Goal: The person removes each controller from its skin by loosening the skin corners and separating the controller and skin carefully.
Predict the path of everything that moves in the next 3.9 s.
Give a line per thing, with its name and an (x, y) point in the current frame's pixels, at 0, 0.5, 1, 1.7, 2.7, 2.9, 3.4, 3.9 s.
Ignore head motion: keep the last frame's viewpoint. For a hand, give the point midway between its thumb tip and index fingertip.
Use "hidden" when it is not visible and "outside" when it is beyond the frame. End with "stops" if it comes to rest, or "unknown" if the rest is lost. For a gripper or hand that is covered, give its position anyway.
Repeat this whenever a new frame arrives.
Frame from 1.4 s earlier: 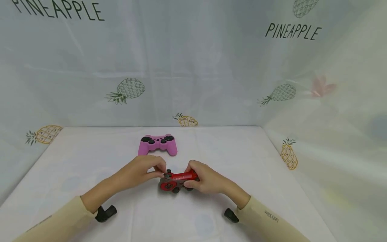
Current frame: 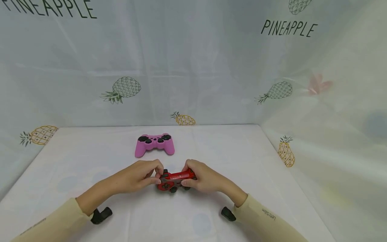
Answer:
red game controller: (177, 179) (177, 179) (177, 178) (176, 178) (176, 176) (176, 176) (177, 170) (179, 164)
dark gray silicone controller skin: (177, 184) (176, 184) (176, 183) (175, 184) (175, 183) (174, 183) (176, 177) (178, 169)
left hand: (160, 183) (157, 185) (154, 188) (151, 193) (153, 186) (154, 183) (162, 179) (163, 167)
right hand: (183, 182) (182, 182) (182, 181) (182, 181) (181, 180) (181, 179) (182, 168) (189, 163)

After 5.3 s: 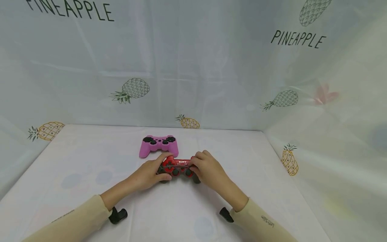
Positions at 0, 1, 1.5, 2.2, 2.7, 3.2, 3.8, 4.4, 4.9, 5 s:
right hand: (191, 170) (194, 174) (194, 177) (194, 178) (194, 181) (194, 180) (193, 177) (182, 173) stops

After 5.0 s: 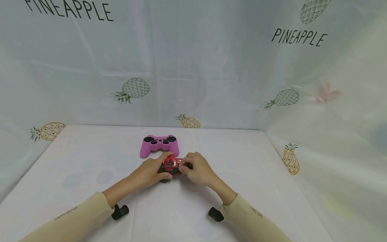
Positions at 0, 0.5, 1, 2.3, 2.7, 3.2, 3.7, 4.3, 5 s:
red game controller: (181, 165) (181, 164) (182, 165) (182, 165) (183, 165) (182, 165) (183, 165) (183, 164) (177, 174)
dark gray silicone controller skin: (177, 172) (176, 173) (177, 175) (182, 174) (182, 174) (182, 173) (183, 172) (183, 169) (177, 181)
left hand: (172, 167) (171, 166) (172, 167) (171, 167) (171, 166) (168, 171) (168, 172) (165, 171) (159, 189)
right hand: (180, 171) (180, 176) (181, 182) (195, 168) (199, 174) (200, 175) (201, 176) (199, 175) (197, 189)

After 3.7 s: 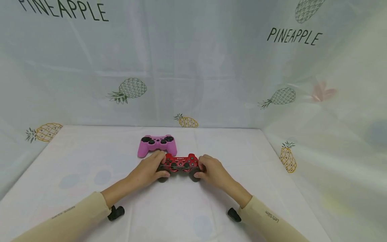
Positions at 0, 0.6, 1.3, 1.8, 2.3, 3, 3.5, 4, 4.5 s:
red game controller: (180, 164) (181, 163) (175, 174) (175, 176) (174, 178) (173, 179) (173, 177) stops
dark gray silicone controller skin: (180, 171) (180, 168) (174, 180) (175, 182) (174, 184) (172, 186) (172, 182) stops
left hand: (166, 172) (163, 171) (157, 189) (158, 190) (158, 192) (154, 195) (155, 191) (155, 185) (154, 187)
right hand: (199, 175) (196, 174) (194, 188) (193, 191) (192, 193) (189, 196) (189, 191) (188, 186) (190, 189)

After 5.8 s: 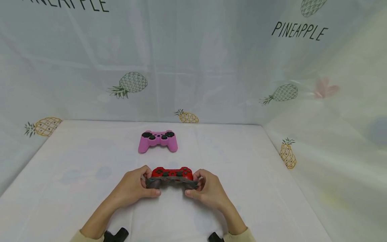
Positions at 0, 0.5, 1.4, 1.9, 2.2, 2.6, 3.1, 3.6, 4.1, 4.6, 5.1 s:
left hand: (154, 189) (153, 186) (154, 186) (154, 190) (154, 190) (153, 187) (156, 191) (154, 191) (154, 184) (152, 178) (152, 178)
right hand: (190, 191) (189, 183) (189, 186) (190, 188) (190, 189) (188, 187) (189, 190) (189, 192) (189, 185) stops

